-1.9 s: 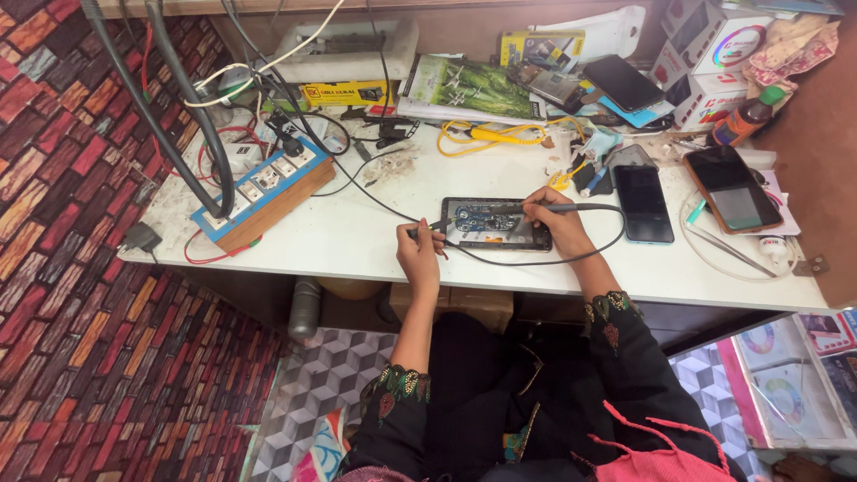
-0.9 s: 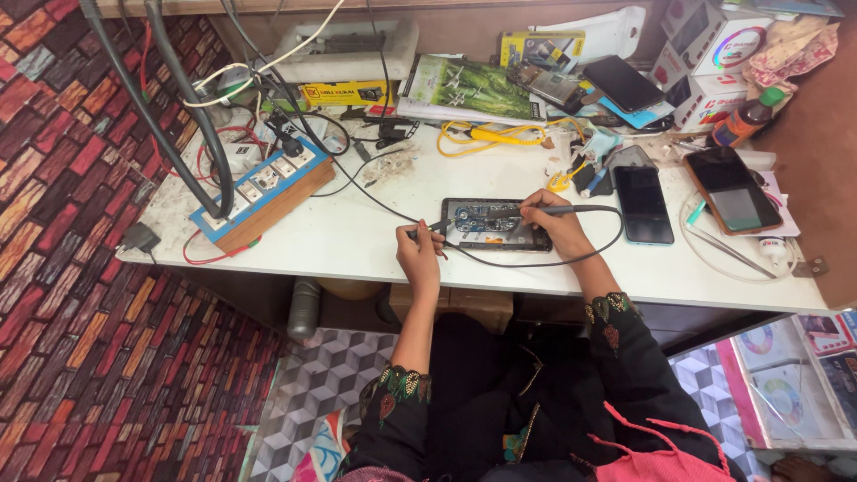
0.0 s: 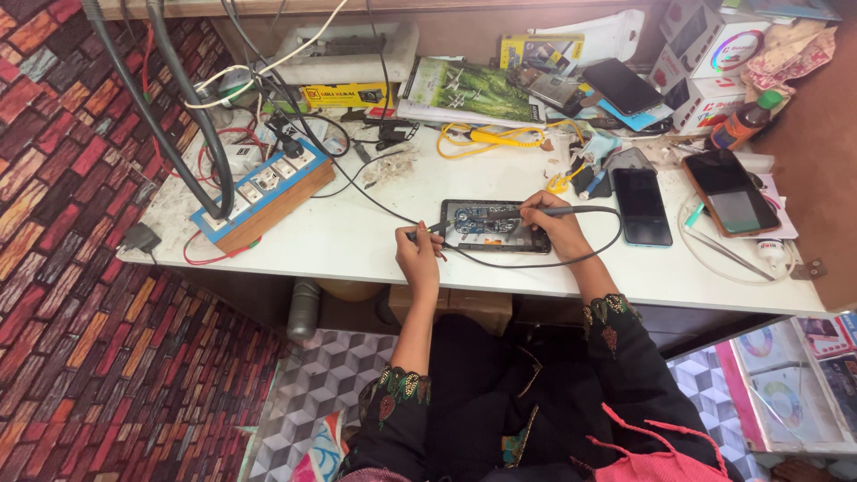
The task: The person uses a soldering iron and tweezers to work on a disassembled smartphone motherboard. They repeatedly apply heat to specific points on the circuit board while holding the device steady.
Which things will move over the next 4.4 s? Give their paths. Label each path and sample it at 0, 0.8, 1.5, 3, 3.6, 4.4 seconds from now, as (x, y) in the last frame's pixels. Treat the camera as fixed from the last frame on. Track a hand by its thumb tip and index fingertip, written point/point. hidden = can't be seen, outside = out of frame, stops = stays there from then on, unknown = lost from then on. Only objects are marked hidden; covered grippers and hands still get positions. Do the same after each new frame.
left hand: (422, 224)/(425, 233) (422, 224)/(425, 233) (427, 225)/(427, 233) (428, 225)/(429, 230) (442, 229)/(441, 229) (443, 234)/(440, 235)

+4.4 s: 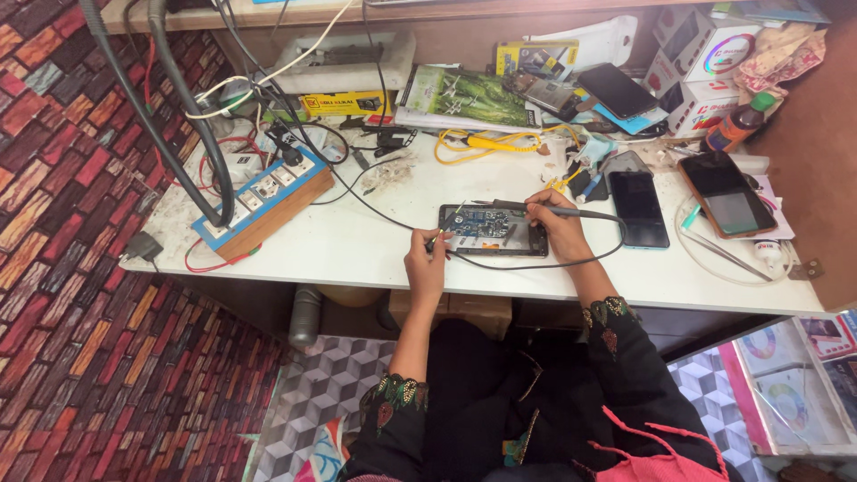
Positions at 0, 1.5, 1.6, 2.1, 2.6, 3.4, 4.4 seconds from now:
black tweezers: (442, 229) (447, 214) (447, 214) (446, 214) (442, 211) (436, 231) (435, 239)
left hand: (441, 236)/(439, 236) (446, 222)/(447, 216) (446, 222)/(446, 216) (443, 220)/(445, 215) (438, 221)/(440, 216) (433, 233)/(435, 232) (427, 234)/(427, 241)

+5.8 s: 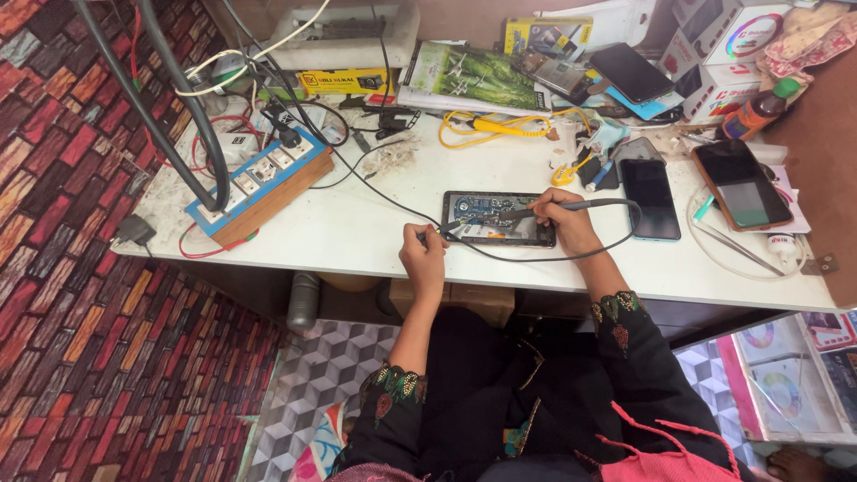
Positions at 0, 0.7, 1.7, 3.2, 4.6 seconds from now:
right hand: (538, 208)/(534, 208) (538, 203)/(533, 200) (532, 215)/(525, 206) (534, 199)/(527, 192) (532, 203)/(526, 195)

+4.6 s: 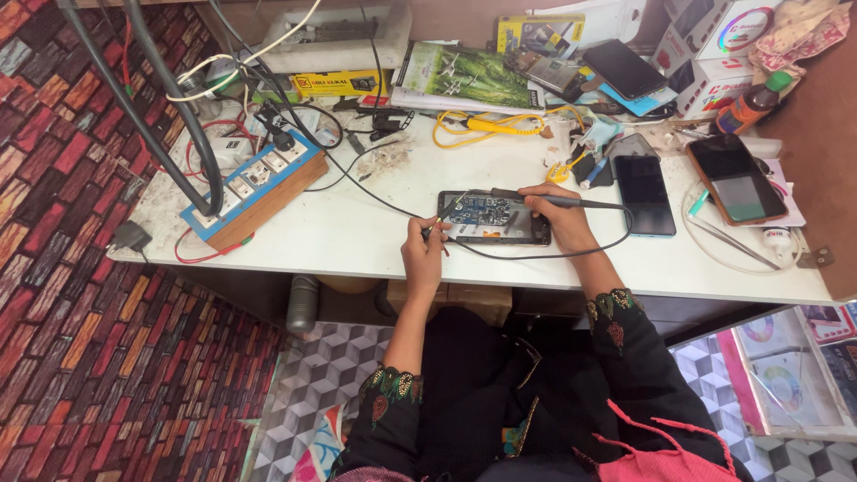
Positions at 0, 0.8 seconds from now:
black tweezers: (442, 216) (433, 187)
left hand: (438, 225)/(438, 225) (430, 189)/(426, 189)
right hand: (526, 201)/(520, 194) (542, 188)/(535, 183)

